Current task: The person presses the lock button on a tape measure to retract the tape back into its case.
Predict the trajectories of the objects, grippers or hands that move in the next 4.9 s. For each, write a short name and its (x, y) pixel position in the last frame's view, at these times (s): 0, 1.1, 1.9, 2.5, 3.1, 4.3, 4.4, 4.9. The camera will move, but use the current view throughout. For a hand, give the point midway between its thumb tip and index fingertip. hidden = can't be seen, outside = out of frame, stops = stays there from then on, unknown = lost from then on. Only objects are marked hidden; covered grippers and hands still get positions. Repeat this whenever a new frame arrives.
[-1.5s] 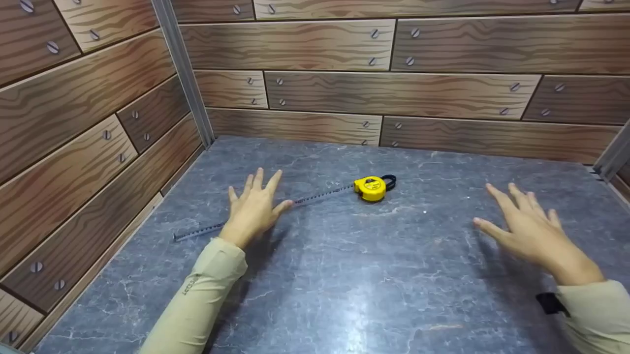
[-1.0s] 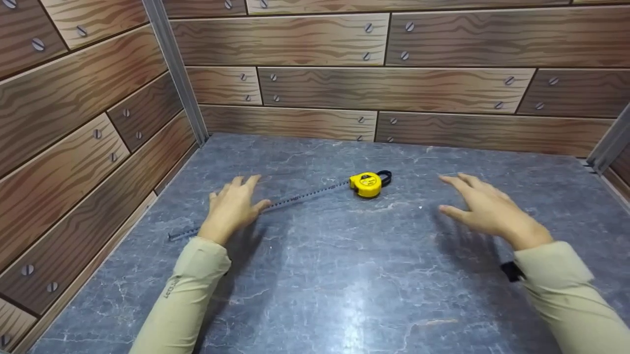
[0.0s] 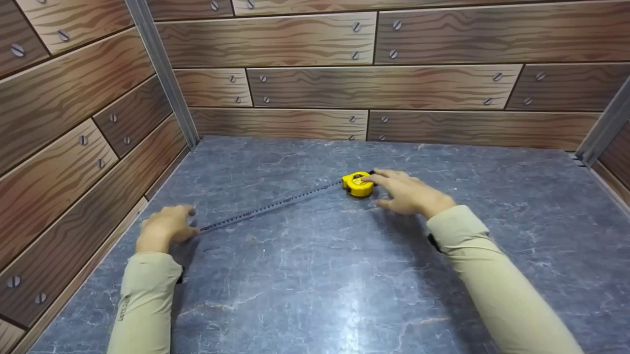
yellow tape measure: (359, 184) (362, 190) (373, 207) (395, 221) (412, 224) (451, 220) stops
left hand: (210, 226) (190, 237) (192, 233) (201, 223) (211, 215) (231, 200) stops
right hand: (376, 195) (370, 203) (375, 217) (393, 231) (407, 235) (441, 233) stops

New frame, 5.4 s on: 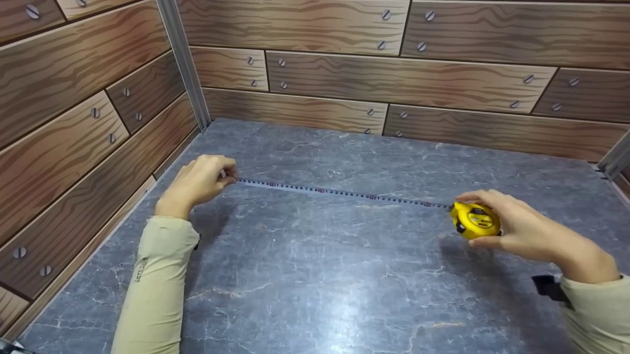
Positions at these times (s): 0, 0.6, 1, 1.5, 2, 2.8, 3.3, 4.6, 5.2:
yellow tape measure: (475, 220) (473, 221) (472, 222) (471, 223) (470, 223) (469, 225) (468, 225) (465, 227) (463, 228)
left hand: (246, 186) (251, 188) (257, 189) (263, 191) (268, 194) (274, 195) (279, 197) (289, 203) (291, 204)
right hand: (465, 226) (464, 228) (464, 227) (462, 228) (462, 229) (460, 230) (460, 231) (457, 233) (454, 234)

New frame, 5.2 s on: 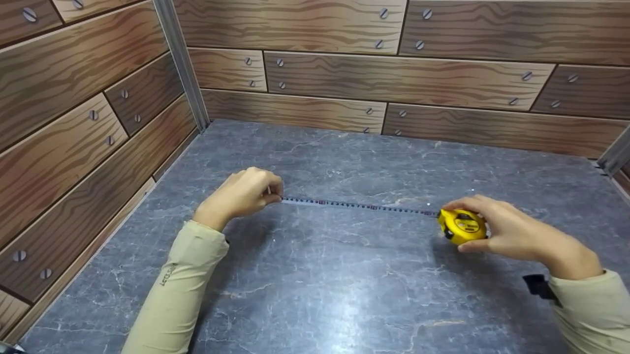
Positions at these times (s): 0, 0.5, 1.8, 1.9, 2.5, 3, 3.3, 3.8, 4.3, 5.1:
yellow tape measure: (463, 226) (460, 228) (456, 229) (456, 230) (452, 231) (452, 231) (452, 231) (450, 233) stops
left hand: (290, 205) (292, 206) (298, 211) (299, 211) (302, 213) (305, 215) (306, 215) (308, 217) (309, 218) (314, 220)
right hand: (454, 232) (452, 233) (447, 236) (447, 237) (445, 238) (444, 238) stops

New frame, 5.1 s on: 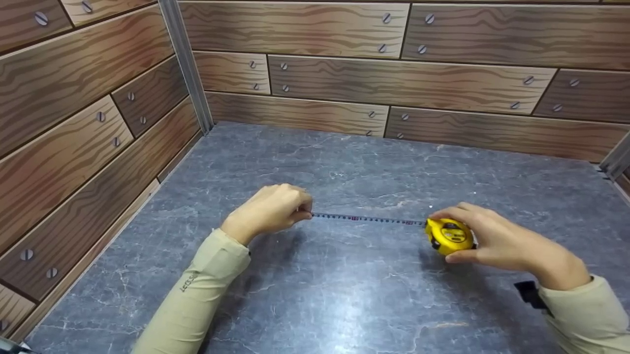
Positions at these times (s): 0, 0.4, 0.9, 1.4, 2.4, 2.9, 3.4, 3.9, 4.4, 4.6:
yellow tape measure: (450, 236) (450, 236) (449, 237) (446, 237) (443, 241) (441, 242) (439, 243) (438, 244) stops
left hand: (317, 221) (318, 221) (320, 224) (322, 225) (323, 228) (324, 227) (328, 228) (330, 229) (333, 232) (335, 234)
right hand: (442, 242) (441, 243) (440, 243) (439, 244) (436, 247) (434, 247) (432, 249) (431, 249) stops

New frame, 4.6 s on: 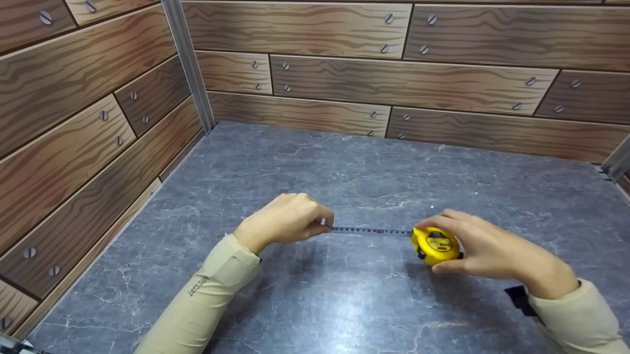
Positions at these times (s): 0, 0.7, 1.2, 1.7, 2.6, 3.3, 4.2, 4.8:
yellow tape measure: (436, 246) (433, 248) (430, 250) (424, 252) (413, 253) (410, 254) (404, 258) (399, 257)
left hand: (337, 233) (340, 237) (344, 241) (346, 244) (350, 243) (353, 241) (354, 243) (358, 244)
right hand: (430, 252) (426, 254) (423, 256) (417, 260) (409, 259) (406, 258) (400, 262) (399, 263)

